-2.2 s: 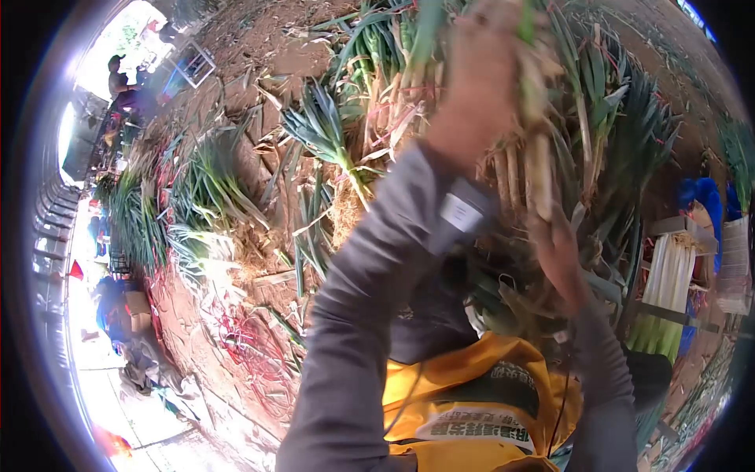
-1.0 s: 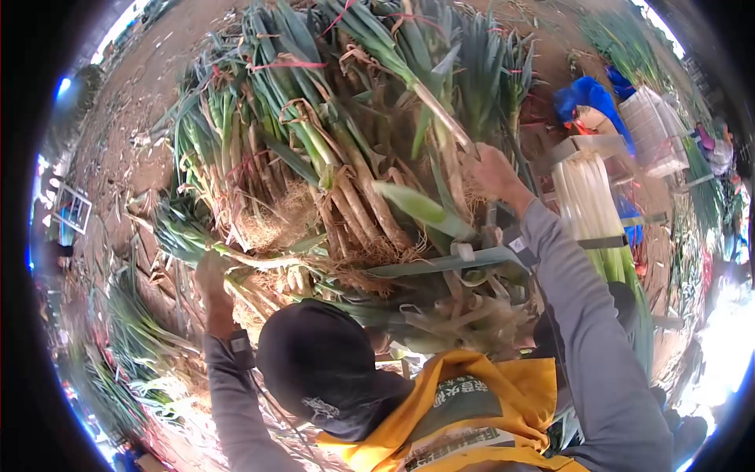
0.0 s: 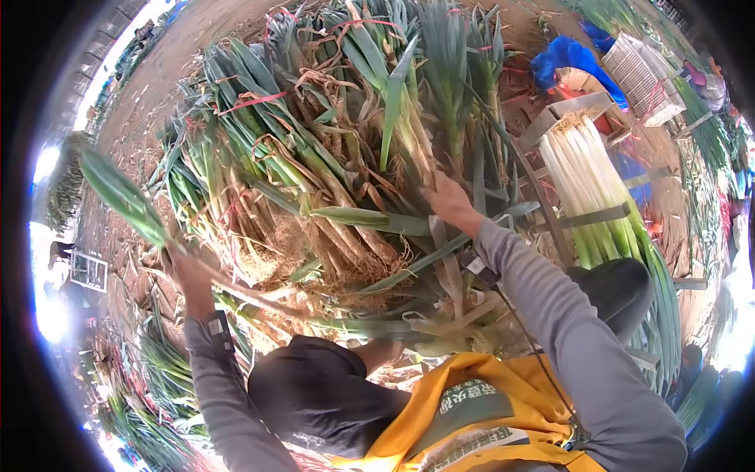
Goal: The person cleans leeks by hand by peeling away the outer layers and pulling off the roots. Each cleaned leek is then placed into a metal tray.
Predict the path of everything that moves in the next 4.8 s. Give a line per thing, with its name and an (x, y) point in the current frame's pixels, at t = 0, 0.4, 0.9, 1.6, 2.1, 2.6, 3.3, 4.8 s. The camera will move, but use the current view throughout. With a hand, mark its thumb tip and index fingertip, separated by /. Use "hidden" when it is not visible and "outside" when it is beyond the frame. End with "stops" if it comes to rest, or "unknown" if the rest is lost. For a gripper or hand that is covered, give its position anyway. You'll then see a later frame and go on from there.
slender leek with brown skin: (189, 260) (247, 298) (236, 328) hidden hidden hidden hidden hidden
long leek with green leaves: (407, 118) (408, 102) (473, 131) (298, 203) (247, 225) (288, 190) (295, 205) (238, 223)
left hand: (179, 242)/(177, 234) (235, 301)/(221, 294) (220, 239)/(228, 226) (234, 158)/(251, 126) (198, 190)/(196, 172) (250, 180)/(268, 164) (278, 176)/(278, 149) (177, 188)/(180, 168)
right hand: (425, 181)/(437, 169) (437, 133)/(438, 152) (580, 261)/(551, 258) (359, 241)/(356, 221) (437, 330)/(433, 325) (327, 205)/(317, 175) (293, 211)/(296, 190) (353, 273)/(342, 239)

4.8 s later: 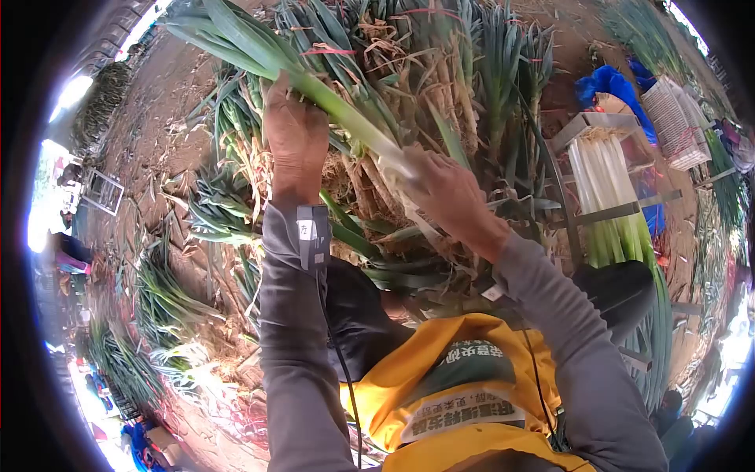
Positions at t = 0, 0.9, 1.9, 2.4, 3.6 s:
long leek with green leaves: (334, 106) (327, 110) (281, 149) (382, 86) (303, 112)
left hand: (282, 71)/(285, 61) (269, 69)/(272, 64) (225, 140)/(240, 138) (332, 73)/(344, 59) (237, 85)/(237, 84)
right hand: (408, 183)/(408, 150) (464, 282)/(461, 277) (521, 269)/(512, 262) (427, 149)/(412, 144) (468, 296)/(471, 293)

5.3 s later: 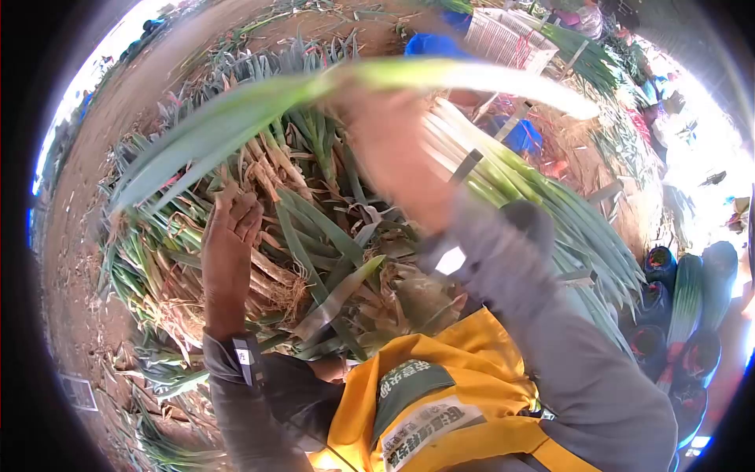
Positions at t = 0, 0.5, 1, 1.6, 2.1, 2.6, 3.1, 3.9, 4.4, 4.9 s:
long leek with green leaves: (377, 74) (574, 101) (500, 153) (446, 143) hidden hidden hidden hidden hidden hidden
thick leek with yellowish skin: hidden hidden hidden (209, 223) (188, 246) (188, 243) (206, 237) (130, 332) (145, 296) (158, 291)
left hand: (221, 204)/(236, 188) (261, 202)/(273, 197) (307, 193)/(315, 194) (162, 236)/(166, 230) (155, 254)/(163, 247) (165, 252)/(172, 236) (165, 223)/(162, 210) (102, 346)/(96, 328) (102, 320)/(102, 297) (114, 298)/(117, 283)
right hand: (351, 110)/(327, 91) (587, 114)/(589, 103) (507, 166)/(502, 156) (393, 110)/(385, 107) (243, 257)/(249, 249) (254, 287)/(252, 269) (296, 281)/(283, 253) (232, 341)/(210, 320) (262, 318)/(241, 291) (266, 309)/(259, 294)

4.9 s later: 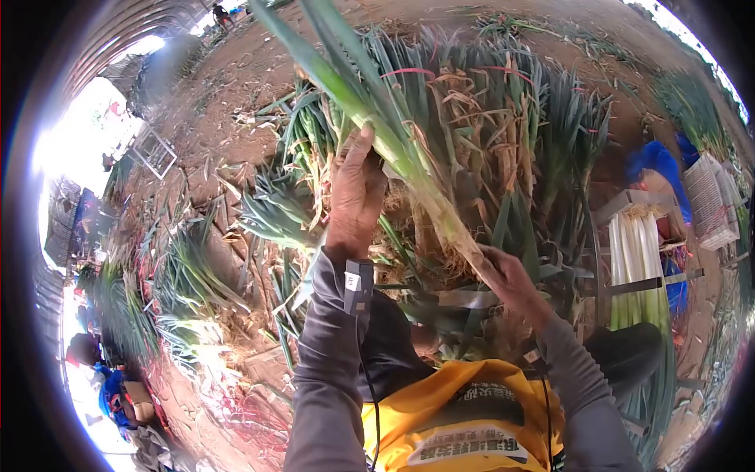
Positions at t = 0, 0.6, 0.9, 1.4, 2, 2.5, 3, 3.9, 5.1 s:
thick leek with yellowish skin: (407, 168) (432, 172) (431, 189) (243, 39) hidden hidden hidden hidden hidden
slim leek with pale stalk: hidden hidden hidden hidden (431, 165) (484, 176) (559, 218) (372, 152) (344, 231)
thick leek with broad leaves: hidden hidden hidden hidden (412, 167) (438, 197) (531, 227) (359, 157) (492, 199)
left hand: (369, 130)/(377, 123) (398, 138)/(410, 130) (389, 148)/(398, 144) (225, 119)/(202, 90) (361, 153)/(370, 152) (448, 170)/(459, 188) (512, 162)/(523, 170) (331, 101)/(324, 83) (382, 142)/(386, 160)
right hand: (477, 263)/(472, 246) (444, 210)/(448, 182) (488, 313)/(494, 300) (329, 113)/(335, 78) (448, 219)/(461, 219) (537, 233)/(523, 244) (590, 344)/(597, 298) (464, 245)/(469, 221) (512, 271)/(518, 240)

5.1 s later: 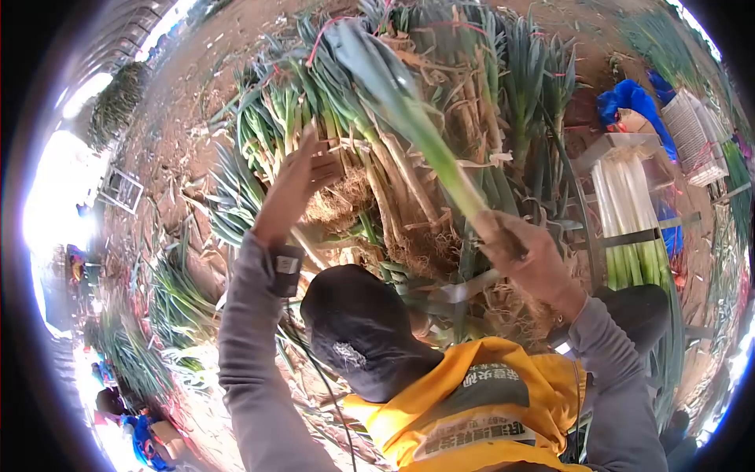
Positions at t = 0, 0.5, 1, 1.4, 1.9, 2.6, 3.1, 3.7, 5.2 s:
thick leek with broad leaves: (448, 171) (432, 172) (547, 206) (468, 154) (405, 143) (380, 154) (389, 159) (366, 153) (411, 135)
left hand: (311, 131)/(326, 148) (399, 117)/(397, 107) (555, 215)/(544, 167) (423, 93)/(448, 91) (350, 79)/(372, 78) (338, 96)/(344, 89) (348, 96)/(347, 90) (299, 94)/(297, 83) (357, 94)/(393, 84)
right hand: (486, 251)/(488, 213) (478, 263)/(490, 218) (523, 218)/(561, 172) (447, 136)/(452, 114) (499, 239)/(501, 235) (413, 211)/(424, 176) (442, 152)/(436, 148) (472, 225)/(470, 183) (436, 167)/(437, 150)

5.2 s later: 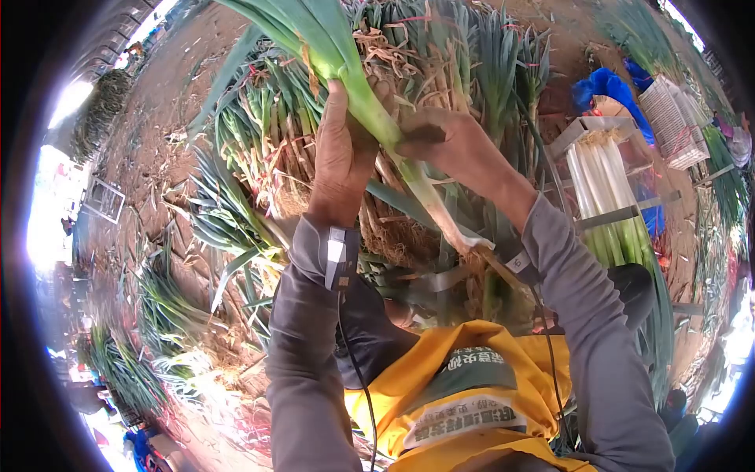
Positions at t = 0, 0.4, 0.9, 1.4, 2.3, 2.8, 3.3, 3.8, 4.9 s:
thick leek with broad leaves: (377, 122) (375, 131) (348, 142) (361, 137) (332, 145) (356, 130) (385, 143) (328, 146) (291, 169)
left hand: (326, 86)/(361, 75) (321, 82)/(351, 71) (309, 87)/(312, 73) (323, 89)/(313, 77) (270, 99)/(247, 92) (316, 95)/(333, 89) (332, 88)/(356, 80) (242, 90)/(258, 71) (238, 156)/(249, 152)
right hand: (403, 151)/(404, 136) (407, 174)/(419, 160) (487, 283)/(482, 280) (394, 175)/(401, 164) (495, 296)/(490, 290) (355, 141)/(368, 122) (384, 93)/(383, 109) (481, 176)/(477, 158) (506, 280)/(497, 262)

